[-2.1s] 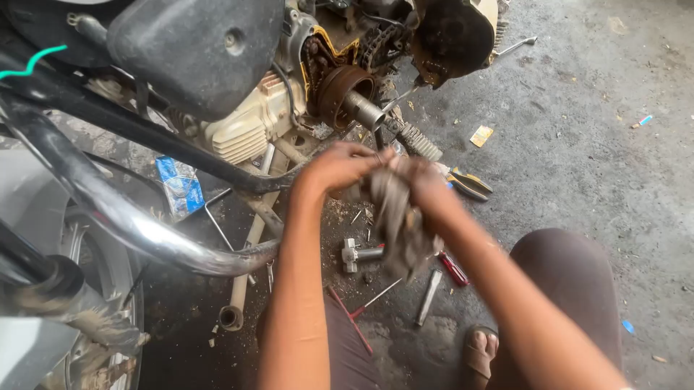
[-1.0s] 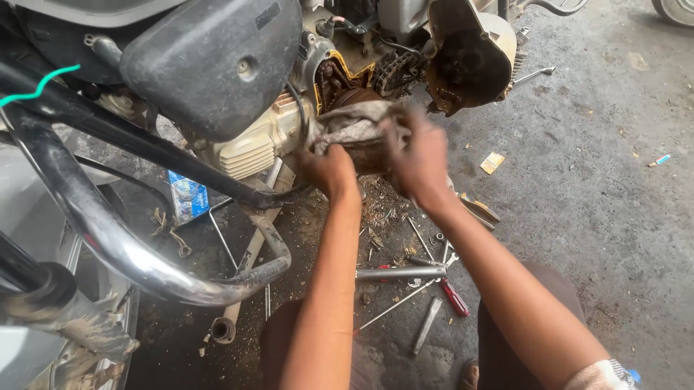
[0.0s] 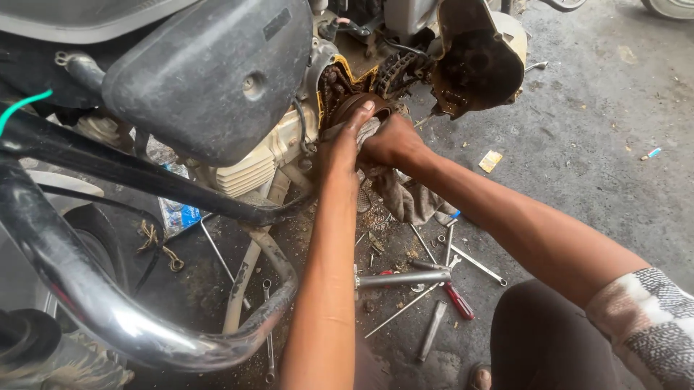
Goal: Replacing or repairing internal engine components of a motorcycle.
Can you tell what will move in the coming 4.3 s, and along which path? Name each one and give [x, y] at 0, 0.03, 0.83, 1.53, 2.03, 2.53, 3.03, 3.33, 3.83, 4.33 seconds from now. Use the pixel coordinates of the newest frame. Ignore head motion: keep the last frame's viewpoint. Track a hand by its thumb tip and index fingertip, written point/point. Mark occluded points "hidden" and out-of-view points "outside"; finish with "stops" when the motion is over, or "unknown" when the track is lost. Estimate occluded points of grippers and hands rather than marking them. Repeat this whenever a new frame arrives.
dirty grey cloth rag: [399, 188] [399, 188] [394, 197] [418, 162] [439, 173] [444, 224] [437, 302] stops
steel T-handle puller screw: [447, 251] [447, 251] [447, 251] [447, 251] [447, 251] [458, 247] [471, 241] [421, 176] [406, 166] [409, 169]
left hand: [372, 109]/[351, 118] [372, 109]/[348, 124] [366, 120]/[364, 122] [364, 122]/[387, 126] [399, 154]/[376, 154] [441, 298]/[431, 273] [474, 194]/[441, 210] [395, 147]/[384, 176] [368, 186]/[361, 183] [393, 204]/[377, 212]
right hand: [362, 152]/[383, 151] [363, 153]/[384, 152] [365, 154]/[381, 154] [400, 170]/[393, 157] [442, 257]/[431, 254] [437, 269]/[432, 252] [476, 232]/[475, 256] [426, 184]/[422, 194] [403, 158]/[401, 173] [419, 146]/[398, 165]

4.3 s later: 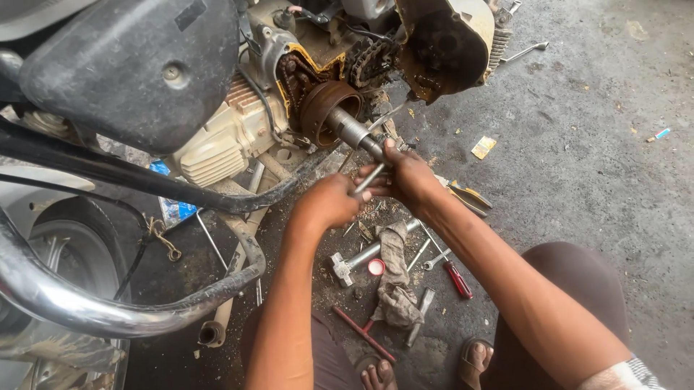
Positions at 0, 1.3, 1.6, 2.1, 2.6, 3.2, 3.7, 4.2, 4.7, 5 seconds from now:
steel T-handle puller screw: [380, 165] [388, 150] [389, 153] [388, 156] [387, 170] [380, 166] [387, 164] [381, 170] [388, 162] [385, 164]
left hand: [369, 199]/[355, 207] [381, 172]/[390, 166] [382, 168]/[393, 163] [381, 173]/[389, 172] [379, 169]/[384, 177] [376, 166]/[367, 171] [359, 173]/[356, 167] [356, 198]/[353, 201] [364, 175]/[357, 186] [368, 197]/[362, 197]
right hand: [392, 142]/[375, 161] [375, 160]/[371, 136] [383, 152]/[376, 139] [382, 159]/[379, 133] [380, 189]/[431, 110] [380, 179]/[390, 151] [387, 163]/[382, 160] [382, 181]/[405, 152] [386, 166]/[388, 163] [389, 166]/[386, 171]

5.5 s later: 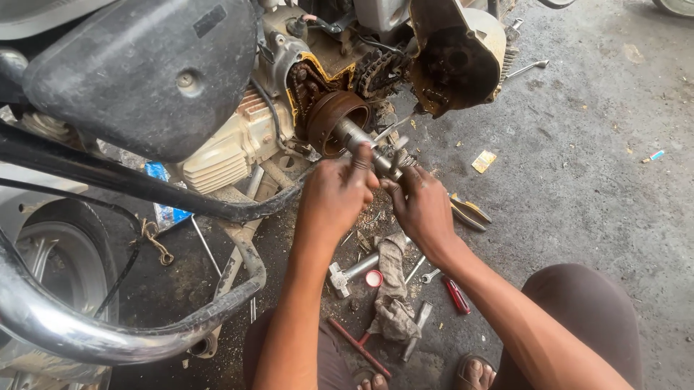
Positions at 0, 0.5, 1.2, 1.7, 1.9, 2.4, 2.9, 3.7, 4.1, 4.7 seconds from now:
left hand: [375, 157]/[367, 193] [375, 182]/[364, 205] [374, 195]/[369, 185] [404, 185]/[400, 178] [393, 183]/[397, 185] [364, 212]/[353, 206] [395, 188]/[378, 176] [397, 164]/[383, 178] [404, 219]/[369, 197] [423, 204]/[393, 184]
right hand: [392, 183]/[400, 171] [392, 179]/[423, 156] [385, 176]/[377, 162] [432, 110]/[471, 49] [445, 97]/[429, 90] [408, 154]/[398, 130] [426, 109]/[447, 77] [422, 117]/[455, 73] [399, 169]/[391, 153] [410, 134]/[410, 121]

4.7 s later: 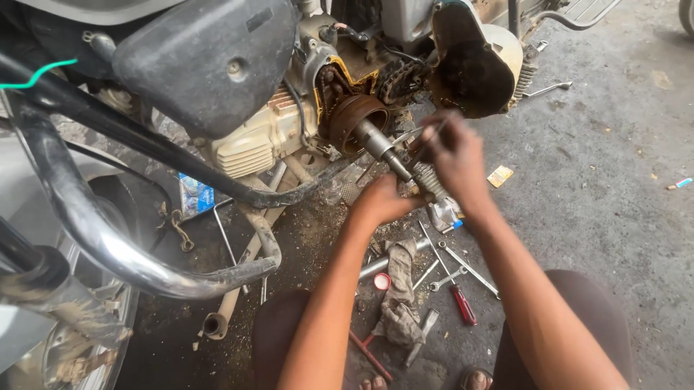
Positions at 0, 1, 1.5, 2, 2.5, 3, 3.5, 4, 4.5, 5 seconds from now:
steel T-handle puller screw: [407, 172] [405, 168] [409, 167] [395, 154] [406, 174] [411, 165] [392, 163] [397, 171] [411, 159] [397, 165]
left hand: [432, 199]/[406, 181] [406, 174]/[378, 201] [422, 195]/[391, 174] [353, 126]/[383, 167] [415, 203]/[376, 198] [420, 170]/[390, 173] [312, 115]/[366, 176] [409, 174]/[381, 212] [389, 160]/[382, 171] [381, 160]/[375, 194]
right hand: [424, 131]/[425, 119] [435, 165]/[416, 126] [437, 119]/[434, 105] [404, 151]/[402, 131] [429, 170]/[405, 140] [445, 113]/[449, 100] [391, 171]/[388, 155] [408, 151]/[407, 137] [436, 108]/[457, 83] [404, 173]/[386, 141]

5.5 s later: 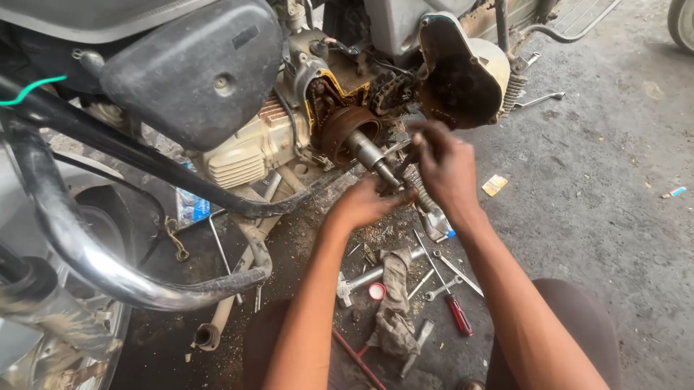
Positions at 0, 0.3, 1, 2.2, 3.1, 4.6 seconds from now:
steel T-handle puller screw: [396, 178] [382, 175] [386, 173] [380, 165] [394, 167] [378, 155]
left hand: [416, 198]/[399, 198] [366, 178]/[364, 204] [392, 173]/[367, 208] [301, 124]/[351, 166] [343, 137]/[361, 179] [286, 114]/[360, 153]
right hand: [418, 137]/[420, 116] [397, 181]/[372, 145] [394, 168]/[392, 150] [372, 181]/[368, 166] [411, 118]/[445, 82] [380, 164]/[374, 138]

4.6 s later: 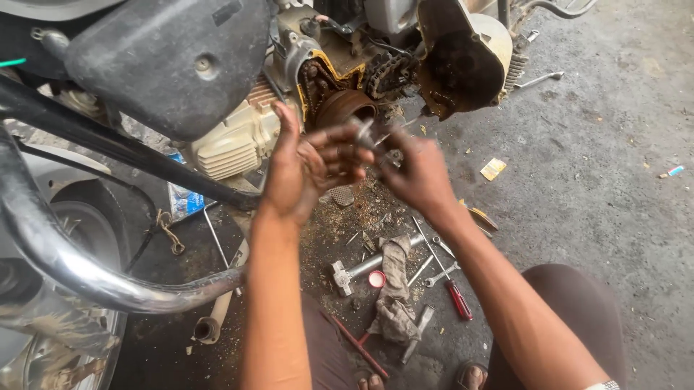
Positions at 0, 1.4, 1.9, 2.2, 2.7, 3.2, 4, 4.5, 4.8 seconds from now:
dirty grey cloth rag: [395, 295] [395, 295] [395, 295] [395, 295] [395, 295] [395, 295] [366, 314] [403, 239] [386, 288]
steel T-handle puller screw: [380, 149] [395, 152] [387, 166] [368, 166] [377, 162] [376, 165] [386, 163] [390, 156] [387, 152]
steel hammer: [365, 266] [365, 266] [365, 266] [365, 266] [365, 266] [351, 277] [429, 235] [474, 217] [410, 204]
left hand: [280, 108]/[361, 148] [379, 144]/[376, 191] [349, 136]/[354, 193] [295, 114]/[365, 148] [313, 120]/[345, 138] [355, 98]/[380, 134] [354, 87]/[381, 128] [351, 74]/[376, 121] [359, 70]/[382, 116]
right hand: [382, 158]/[375, 131] [406, 133]/[429, 91] [401, 176]/[389, 137] [367, 169]/[367, 117] [417, 156]/[423, 165] [352, 278]/[351, 254] [392, 238]/[400, 236] [433, 218]/[427, 229] [382, 223]/[384, 231]

